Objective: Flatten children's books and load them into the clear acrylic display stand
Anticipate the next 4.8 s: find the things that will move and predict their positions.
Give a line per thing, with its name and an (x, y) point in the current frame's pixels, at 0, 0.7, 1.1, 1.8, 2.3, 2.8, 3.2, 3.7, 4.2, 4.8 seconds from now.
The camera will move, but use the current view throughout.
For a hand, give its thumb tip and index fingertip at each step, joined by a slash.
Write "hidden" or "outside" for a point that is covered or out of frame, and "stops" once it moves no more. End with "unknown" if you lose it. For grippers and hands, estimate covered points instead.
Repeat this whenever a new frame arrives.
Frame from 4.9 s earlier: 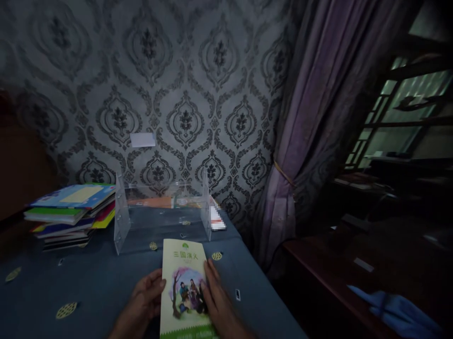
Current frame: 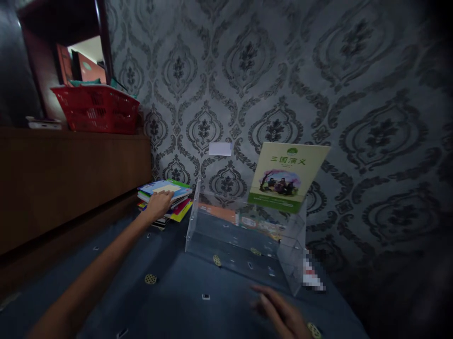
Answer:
blue fairy tale book: (163, 189) (151, 247) (152, 276) (169, 307) outside outside outside (244, 334) stops
left hand: (174, 200)/(174, 196) (155, 296)/(162, 260) (136, 258)/(135, 246) (151, 282)/(149, 270) (196, 314)/(193, 306) (208, 302)/(210, 285) (197, 276)/(210, 275) (194, 270)/(208, 262) (199, 275)/(210, 268) (200, 275)/(208, 270)
right hand: (249, 290)/(238, 286) (161, 253)/(163, 249) (164, 285)/(167, 285) (232, 304)/(224, 296) (261, 312)/(252, 299) (267, 310)/(258, 300) (262, 310)/(253, 299) (203, 298)/(195, 284) outside/(182, 328) (235, 320)/(230, 293)

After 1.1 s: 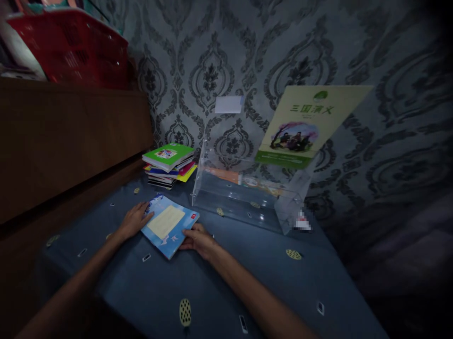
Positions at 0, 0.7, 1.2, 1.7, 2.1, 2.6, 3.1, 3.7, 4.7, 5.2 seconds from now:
blue fairy tale book: (167, 224) (184, 243) (239, 262) (246, 263) (245, 262) (245, 258) stops
left hand: (151, 212)/(149, 203) (167, 227)/(164, 220) (206, 247)/(203, 242) (215, 239)/(216, 229) (206, 223)/(216, 222) (202, 219)/(215, 212) (208, 222)/(216, 217) (209, 222)/(215, 219) (221, 234)/(221, 227) (274, 281)/(276, 254)
right hand: (178, 229)/(181, 229) (236, 240)/(229, 235) (259, 245)/(252, 237) (264, 244)/(257, 238) (260, 244)/(253, 237) (211, 237)/(204, 228) (202, 272)/(195, 255) (238, 250)/(234, 233) (280, 252)/(268, 237) (287, 250)/(272, 234)

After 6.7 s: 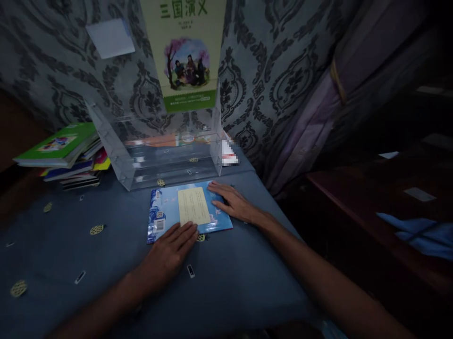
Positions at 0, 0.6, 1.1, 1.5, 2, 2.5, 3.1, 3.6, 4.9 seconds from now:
blue fairy tale book: (188, 209) (190, 212) (198, 223) (198, 215) stops
left hand: (184, 246)/(203, 234) (164, 243)/(178, 232) (165, 219)/(178, 212) (170, 204)/(181, 197) (174, 195)/(178, 188) (174, 195)/(179, 187) (195, 191)/(202, 184) (211, 204)/(223, 199) (227, 255)/(235, 249)
right hand: (213, 202)/(205, 188) (215, 205)/(210, 192) (233, 252)/(226, 233) (230, 250)/(220, 236) (175, 197)/(168, 185) (211, 187)/(201, 181) (215, 180)/(203, 177) (214, 181)/(203, 176) (220, 219)/(208, 207)

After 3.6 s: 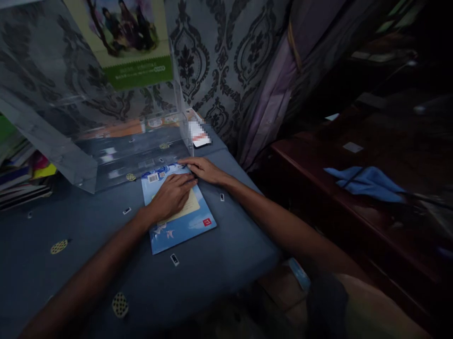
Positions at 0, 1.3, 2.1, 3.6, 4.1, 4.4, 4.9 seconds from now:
blue fairy tale book: (176, 203) (176, 203) (174, 206) (161, 153) (182, 214) (183, 207) (183, 210)
left hand: (188, 191)/(198, 183) (207, 236)/(215, 228) (148, 241)/(162, 232) (104, 181)/(114, 156) (154, 240)/(171, 232) (155, 233)/(172, 223) (147, 200)/(151, 188)
right hand: (188, 167)/(176, 163) (198, 203)/(184, 194) (196, 217)/(185, 196) (196, 150)/(193, 138) (210, 214)/(199, 214) (213, 210)/(200, 210) (173, 208)/(160, 210)

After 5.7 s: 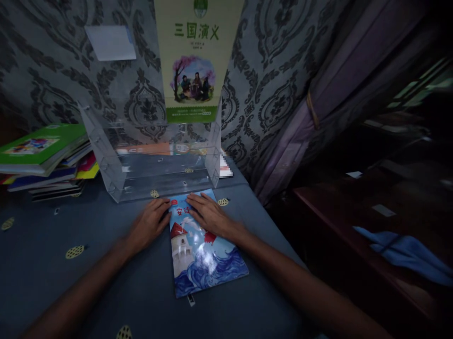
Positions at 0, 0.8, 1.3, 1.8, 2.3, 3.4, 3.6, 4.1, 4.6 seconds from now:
left hand: (171, 213)/(175, 206) (178, 212)/(180, 202) (182, 211)/(189, 200) (181, 206)/(192, 198) (182, 207)/(196, 198) (190, 202)/(197, 197) (193, 202)/(204, 196) (201, 201)/(214, 195) (204, 204)/(216, 199)
right hand: (189, 211)/(183, 202) (187, 214)/(182, 201) (187, 215)/(184, 199) (191, 214)/(189, 198) (195, 213)/(193, 197) (201, 205)/(199, 193) (204, 206)/(201, 193) (210, 216)/(206, 201) (214, 223)/(208, 206)

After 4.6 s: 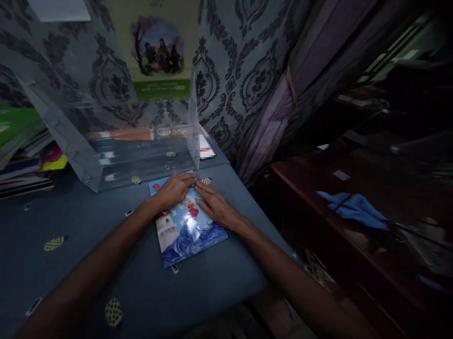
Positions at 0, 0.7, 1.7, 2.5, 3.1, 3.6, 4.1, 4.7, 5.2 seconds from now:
left hand: (186, 185)/(198, 180) (195, 193)/(202, 189) (202, 213)/(210, 206) (208, 231)/(217, 223) (210, 242)/(221, 235) (206, 258)/(221, 245) (180, 286)/(195, 261) (168, 293)/(180, 269) (169, 294)/(179, 273)
right hand: (196, 201)/(191, 187) (203, 210)/(195, 195) (217, 230)/(205, 216) (226, 250)/(213, 233) (228, 253)/(214, 239) (229, 254)/(215, 242) (229, 255)/(215, 243) (220, 260)/(204, 249) (179, 290)/(158, 263)

